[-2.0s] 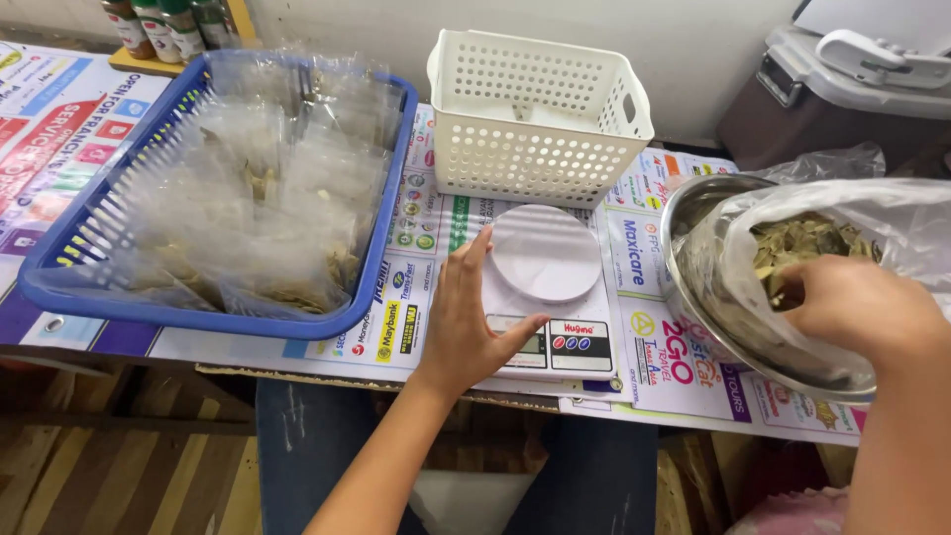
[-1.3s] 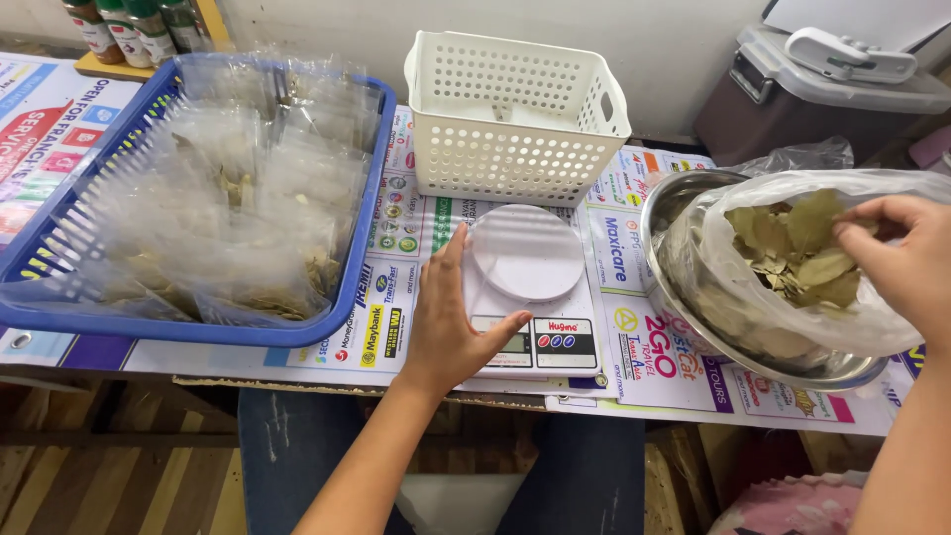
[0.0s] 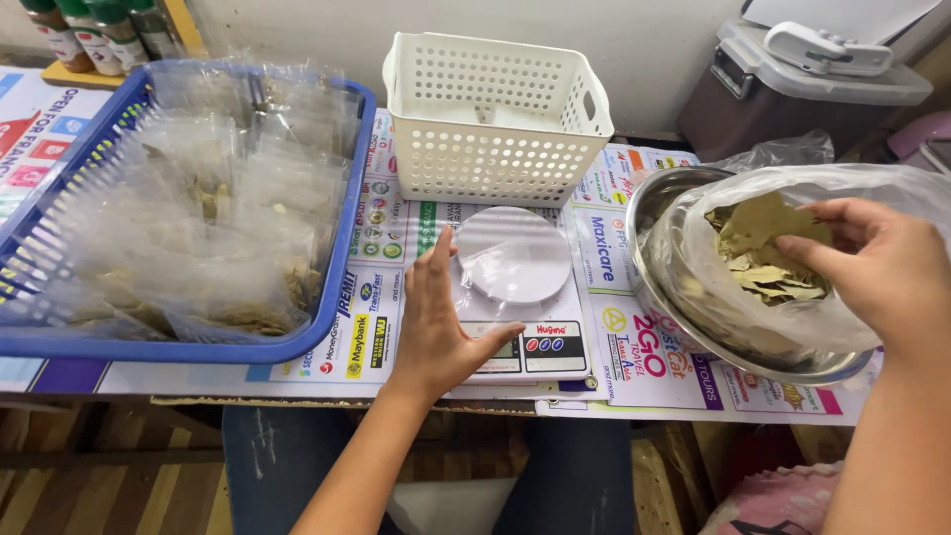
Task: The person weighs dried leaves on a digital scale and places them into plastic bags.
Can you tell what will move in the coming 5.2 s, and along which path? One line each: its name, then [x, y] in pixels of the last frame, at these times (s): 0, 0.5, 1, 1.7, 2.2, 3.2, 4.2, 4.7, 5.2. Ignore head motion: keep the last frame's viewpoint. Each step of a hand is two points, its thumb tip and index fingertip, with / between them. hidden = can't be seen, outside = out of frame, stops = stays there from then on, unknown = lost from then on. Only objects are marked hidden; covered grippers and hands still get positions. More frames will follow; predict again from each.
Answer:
small clear plastic bag: [487, 273] [491, 273] [473, 272] [462, 258] [460, 275] [477, 284] [478, 281] [459, 268] [455, 270]
bunch of dried bay leaves: [773, 226] [854, 186] [708, 204] [581, 249] [555, 256] [530, 268] [517, 263] [487, 255] [458, 272]
left hand: [521, 326]/[446, 228] [504, 321]/[473, 247] [501, 312]/[452, 241] [457, 281]/[461, 261] [460, 284]/[461, 282] [497, 308]/[496, 284] [489, 306]/[507, 286] [465, 290]/[477, 263] [451, 283]/[457, 253]
right hand: [779, 241]/[797, 213] [862, 206]/[884, 173] [706, 225]/[733, 178] [577, 254]/[573, 226] [550, 264]/[546, 223] [528, 272]/[525, 243] [514, 269]/[528, 241] [491, 253]/[480, 232] [472, 263]/[458, 262]

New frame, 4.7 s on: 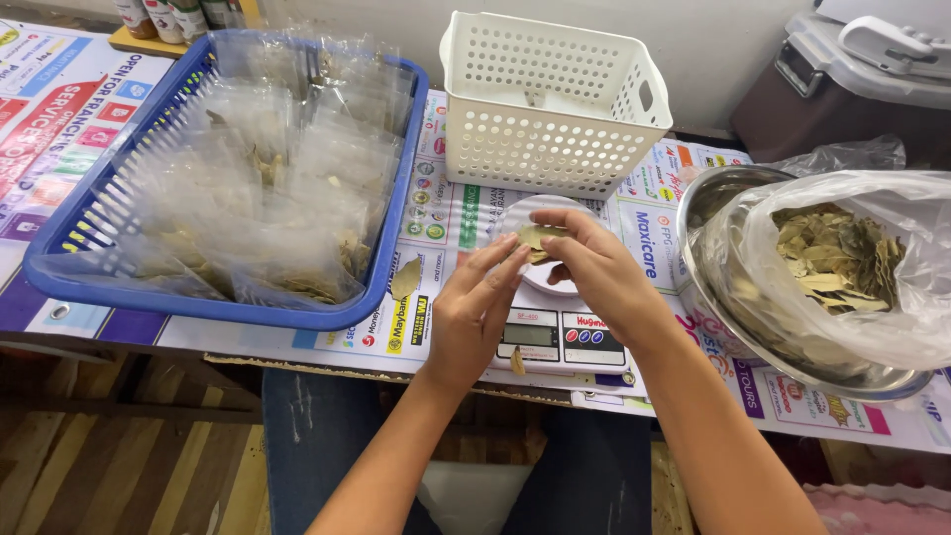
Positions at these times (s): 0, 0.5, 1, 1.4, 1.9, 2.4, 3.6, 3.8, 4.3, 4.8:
small clear plastic bag: [514, 253] [509, 254] [492, 233] [503, 250] [447, 341] [398, 325] [513, 307] [518, 314] [479, 263] [481, 253]
bunch of dried bay leaves: [538, 242] [512, 257] [480, 241] [497, 253] [443, 345] [406, 333] [510, 310] [522, 312] [476, 264] [476, 258]
left hand: [518, 275]/[533, 248] [505, 267]/[515, 237] [482, 251]/[485, 230] [493, 268]/[506, 246] [449, 351]/[459, 326] [410, 344]/[407, 321] [499, 342]/[498, 306] [504, 347]/[503, 310] [466, 278]/[468, 255] [459, 278]/[462, 255]
right hand: [543, 240]/[531, 219] [527, 249]/[510, 247] [547, 283]/[563, 240] [515, 395]/[507, 367] [555, 411]/[532, 396] [415, 309]/[403, 298] [577, 288]/[569, 280] [590, 288]/[587, 282] [814, 286]/[815, 253] [853, 243]/[857, 225]

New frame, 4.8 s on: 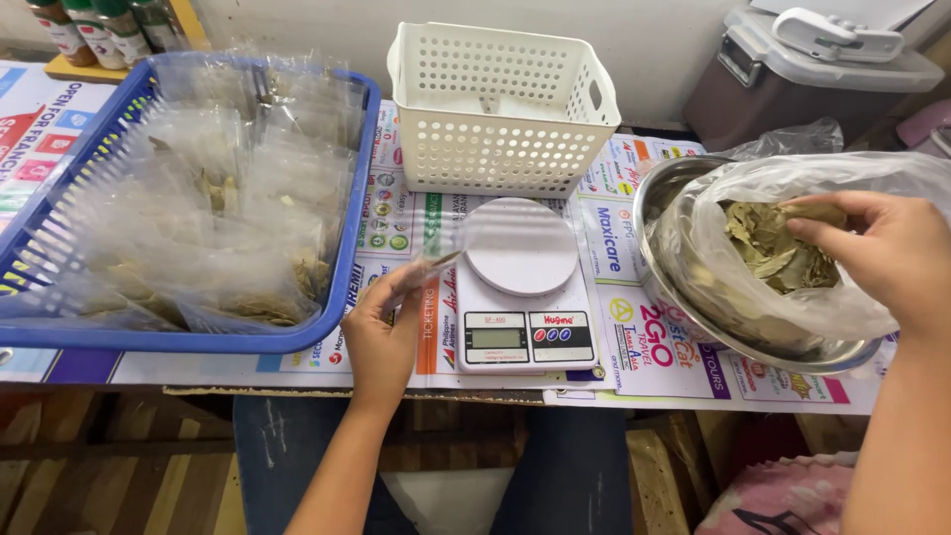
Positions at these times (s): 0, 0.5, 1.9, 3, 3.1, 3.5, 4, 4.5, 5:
small clear plastic bag: [438, 262] [434, 269] [409, 266] [230, 295] [220, 271] [245, 285] [241, 281] [241, 281] [255, 280]
bunch of dried bay leaves: [434, 266] [430, 273] [403, 278] [228, 309] [218, 284] [254, 307] [263, 316] stops
small bunch of dried bay leaves: [810, 218] [576, 219] [418, 273] [243, 306] [234, 281] [267, 309] hidden hidden hidden
left hand: [418, 288]/[419, 264] [421, 293]/[419, 264] [420, 283]/[419, 273] [192, 328]/[184, 308] [186, 305]/[171, 281] [199, 317]/[210, 281] [232, 323]/[203, 251] [243, 299]/[238, 272] [277, 298]/[257, 299]
right hand: [791, 223]/[794, 206] [561, 228]/[559, 213] [591, 314]/[582, 331] [652, 328]/[647, 366] [651, 329]/[648, 366] [647, 331]/[645, 369] [647, 331]/[641, 365] stops

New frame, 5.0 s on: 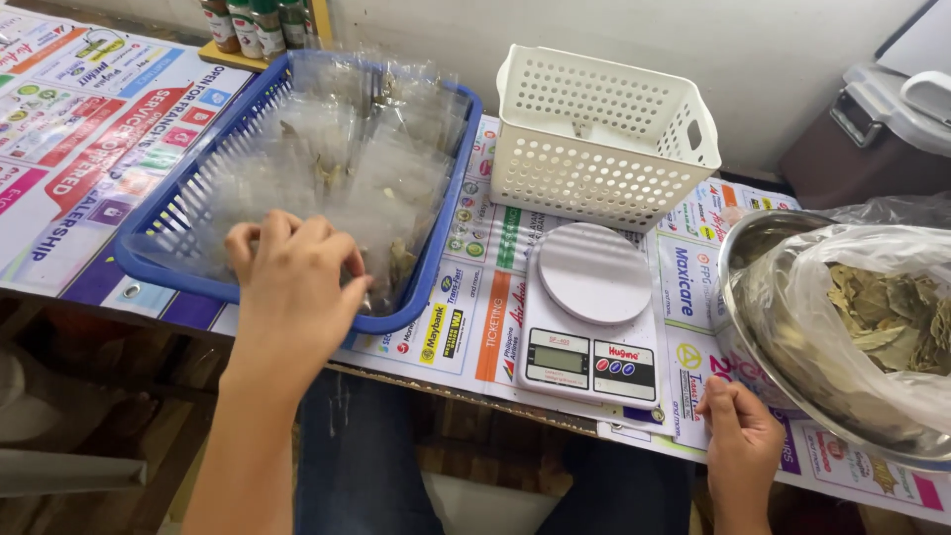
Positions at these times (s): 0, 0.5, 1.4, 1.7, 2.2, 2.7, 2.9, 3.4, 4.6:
left hand: [368, 284]/[352, 282] [389, 291]/[342, 252] [613, 119]/[594, 104] [605, 107]/[565, 137] [598, 112]/[552, 150] [586, 121]/[551, 144] [588, 122]/[549, 145] [581, 127]/[550, 149] [594, 126]/[559, 143]

